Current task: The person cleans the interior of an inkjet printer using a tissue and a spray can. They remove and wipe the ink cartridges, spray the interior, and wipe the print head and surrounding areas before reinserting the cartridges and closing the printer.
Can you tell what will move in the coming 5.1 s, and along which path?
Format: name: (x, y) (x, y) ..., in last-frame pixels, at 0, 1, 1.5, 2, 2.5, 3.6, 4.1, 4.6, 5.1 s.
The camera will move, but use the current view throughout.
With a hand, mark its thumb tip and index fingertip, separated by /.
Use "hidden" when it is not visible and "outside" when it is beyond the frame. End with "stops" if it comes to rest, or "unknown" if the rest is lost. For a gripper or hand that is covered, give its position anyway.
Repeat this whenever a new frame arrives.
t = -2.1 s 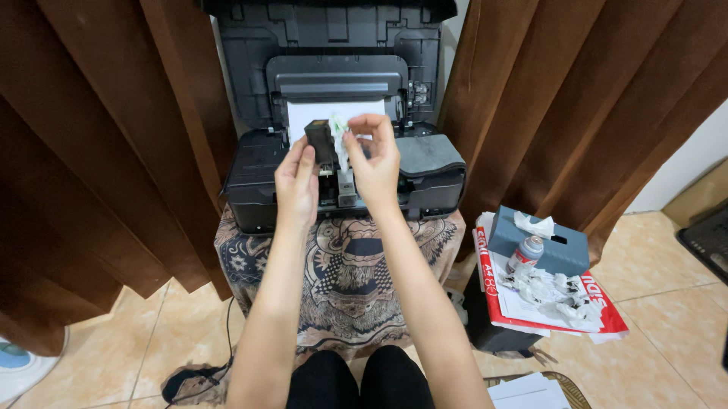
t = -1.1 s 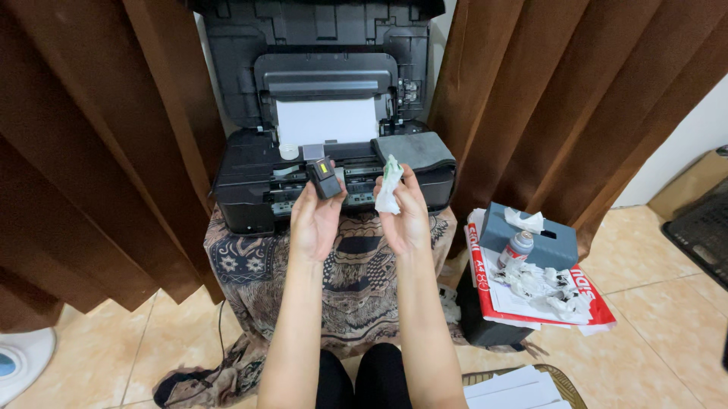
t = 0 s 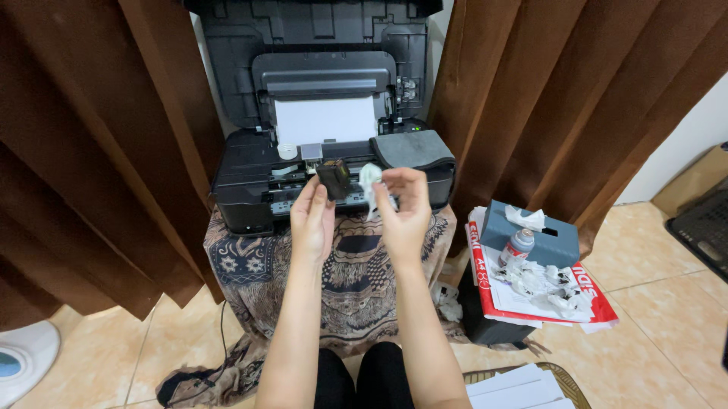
black ink cartridge: (333, 178) (273, 138) (272, 135) (273, 133) (279, 134) (248, 121) (257, 130) (261, 131) (266, 135)
crumpled white tissue: (371, 184) (404, 135) (410, 131) (287, 123) (288, 121) (289, 130) (269, 125) (276, 133) (281, 131)
left hand: (321, 188)/(329, 172) (260, 144)/(266, 130) (256, 137)/(276, 131) (259, 137)/(273, 127) (265, 139)/(274, 126) (230, 126)/(252, 117) (245, 134)/(257, 123) (253, 137)/(259, 123) (255, 140)/(259, 124)
right hand: (373, 184)/(387, 172) (410, 131)/(417, 127) (414, 126)/(422, 123) (296, 123)/(300, 116) (292, 120)/(294, 114) (297, 123)/(303, 110) (276, 120)/(288, 105) (283, 129)/(294, 117) (286, 124)/(297, 114)

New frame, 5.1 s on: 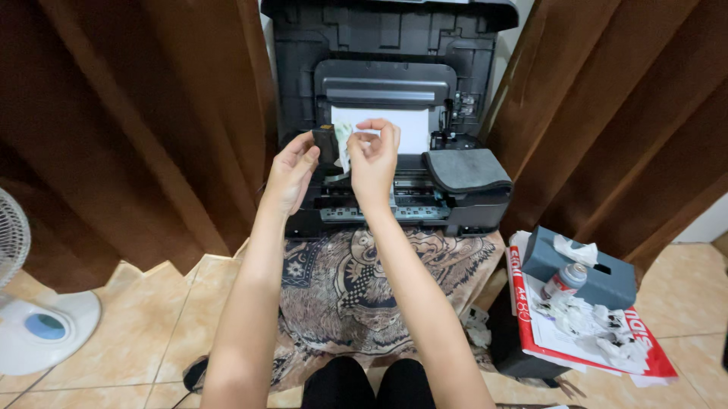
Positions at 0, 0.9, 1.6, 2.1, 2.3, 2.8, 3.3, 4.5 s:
black ink cartridge: (325, 144) (434, 196) (406, 219) (399, 229) (401, 228) (423, 173) (464, 172) (453, 173)
crumpled white tissue: (344, 143) (487, 208) (450, 225) (424, 233) (426, 232) (497, 176) (502, 164) (481, 190)
left hand: (315, 149)/(319, 132) (418, 203)/(433, 193) (389, 220)/(408, 210) (385, 233)/(395, 218) (392, 235)/(400, 221) (409, 179)/(418, 165) (447, 175)/(461, 166) (442, 184)/(444, 171)
right hand: (349, 137)/(361, 128) (498, 205)/(508, 198) (456, 222)/(463, 210) (429, 233)/(446, 227) (433, 231)/(448, 225) (504, 171)/(509, 167) (512, 160)/(529, 157) (488, 193)/(522, 175)

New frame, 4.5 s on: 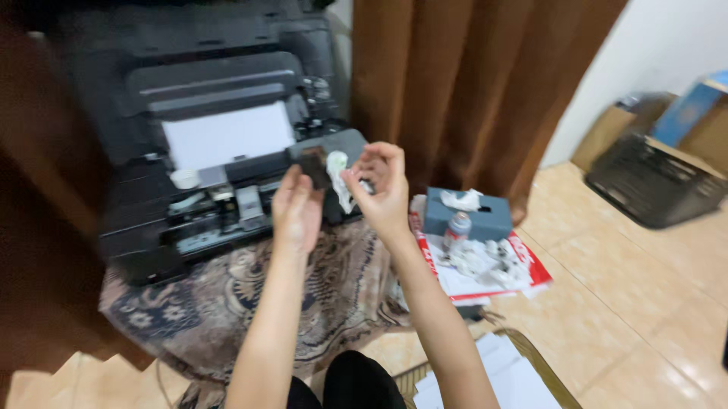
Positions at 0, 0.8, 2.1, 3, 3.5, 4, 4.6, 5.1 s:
black ink cartridge: (313, 166) (434, 197) (288, 155) (196, 208) (219, 218) stops
crumpled white tissue: (339, 176) (503, 249) hidden hidden hidden hidden hidden hidden
left hand: (304, 180)/(304, 165) (421, 205)/(432, 197) (289, 169)/(278, 160) (199, 230)/(175, 205) (221, 235)/(210, 213) (214, 235)/(213, 221) (217, 230)/(214, 221) (215, 236)/(218, 226)
right hand: (347, 177)/(371, 152) (512, 249)/(519, 238) (311, 170)/(315, 157) (215, 225)/(214, 205) (234, 230)/(228, 213) (227, 227)/(225, 220) (228, 223)/(227, 217) (230, 229)/(231, 223)

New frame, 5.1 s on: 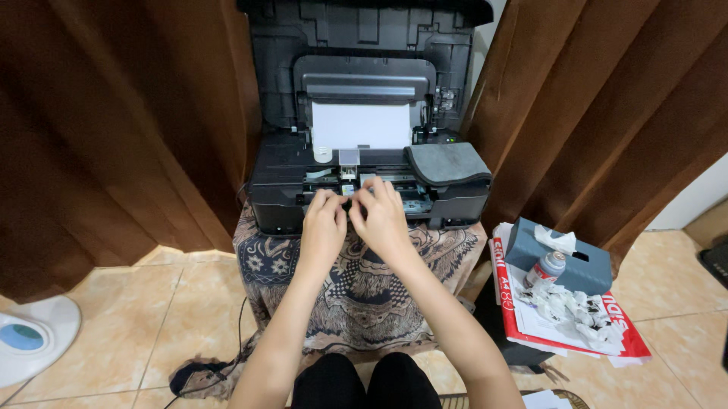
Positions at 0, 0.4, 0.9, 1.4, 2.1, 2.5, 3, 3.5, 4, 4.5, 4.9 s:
white bottle cap: (323, 155) (323, 155) (323, 155) (323, 155) (323, 155) (323, 155) (327, 148) (458, 163) (613, 258) (584, 279) (594, 274)
ink bottle with red label: (545, 270) (545, 270) (545, 270) (545, 270) (545, 270) (545, 270) (545, 270) (545, 270) (545, 270) (556, 271) (563, 266)
gray cartridge latch cover: (349, 157) (349, 163) (349, 182) (349, 184) (348, 191) stops
left hand: (340, 206)/(344, 198) (340, 157)/(343, 151) (343, 204)/(344, 195) (344, 209)/(346, 198) (354, 215)/(361, 194) (306, 155)/(296, 131) (310, 151)/(304, 128) (427, 174)/(431, 146) (559, 260)/(558, 237) (565, 283)/(551, 261) (575, 277)/(560, 259)
right hand: (355, 204)/(357, 198) (355, 159)/(357, 153) (359, 208)/(355, 194) (363, 211)/(355, 198) (389, 208)/(380, 194) (334, 165)/(349, 143) (321, 157)/(332, 143) (450, 178)/(463, 154) (597, 261)/(617, 252) (574, 281)/(586, 276) (583, 277)/(597, 271)

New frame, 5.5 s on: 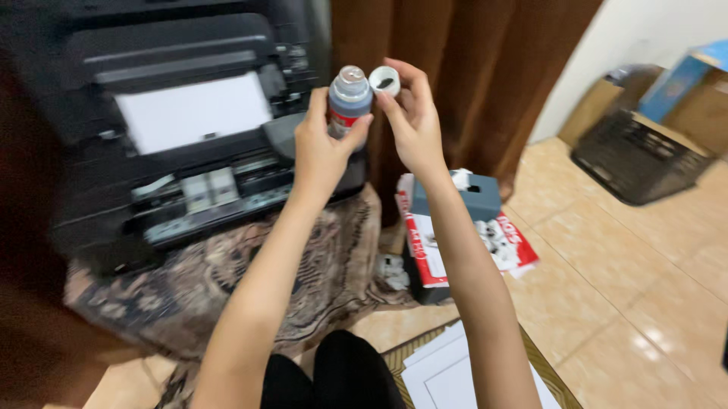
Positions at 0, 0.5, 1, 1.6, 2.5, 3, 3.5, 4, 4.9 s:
white bottle cap: (384, 82) (184, 111) (183, 125) (179, 122) (180, 126) (190, 126) (196, 110) (271, 120) (446, 200)
ink bottle with red label: (348, 105) (189, 143) (193, 151) (190, 150) (188, 151) (203, 153) (211, 148) (272, 151) (444, 212)
left hand: (367, 118)/(341, 97) (209, 151)/(168, 142) (211, 156)/(176, 140) (208, 153)/(176, 138) (205, 153)/(171, 139) (221, 159)/(191, 141) (226, 160)/(202, 140) (288, 156)/(263, 135) (449, 219)/(433, 198)
right hand: (381, 97)/(388, 65) (191, 118)/(182, 90) (166, 126)/(198, 107) (158, 119)/(198, 99) (167, 125)/(209, 104) (163, 124)/(191, 99) (174, 103)/(183, 103) (253, 106)/(278, 96) (445, 219)/(453, 197)

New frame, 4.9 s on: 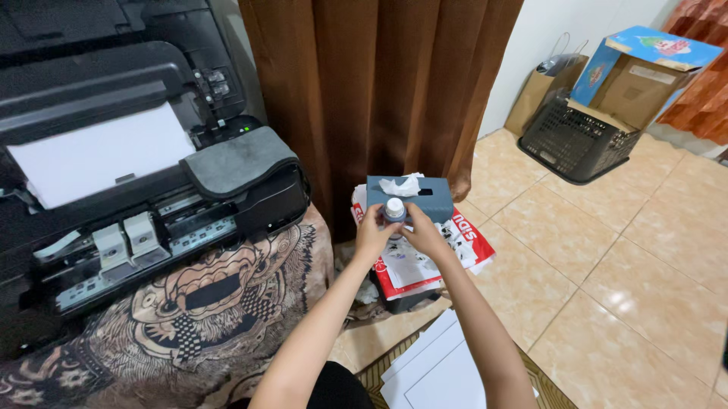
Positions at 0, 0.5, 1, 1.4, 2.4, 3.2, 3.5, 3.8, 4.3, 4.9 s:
white bottle cap: (395, 207) (397, 205) (399, 207) (395, 200) (381, 178) stops
ink bottle with red label: (394, 219) (396, 217) (396, 222) (392, 217) (379, 198) stops
gray cleaning cloth: (239, 162) (239, 162) (239, 162) (239, 162) (212, 153) (69, 105) (10, 154) (2, 178) (104, 149) (231, 134)
left hand: (400, 225)/(382, 206) (397, 226)/(385, 209) (389, 235)/(375, 216) (361, 220)/(358, 202) (205, 169)/(188, 149) (28, 164)/(10, 138) outside outside (50, 192)/(35, 170) (228, 157)/(219, 133)
right hand: (395, 227)/(400, 204) (395, 228)/(403, 207) (391, 237)/(407, 207) (385, 196)/(400, 167) (215, 166)/(214, 141) (24, 151)/(24, 123) outside outside (51, 189)/(28, 157) (222, 156)/(221, 123)

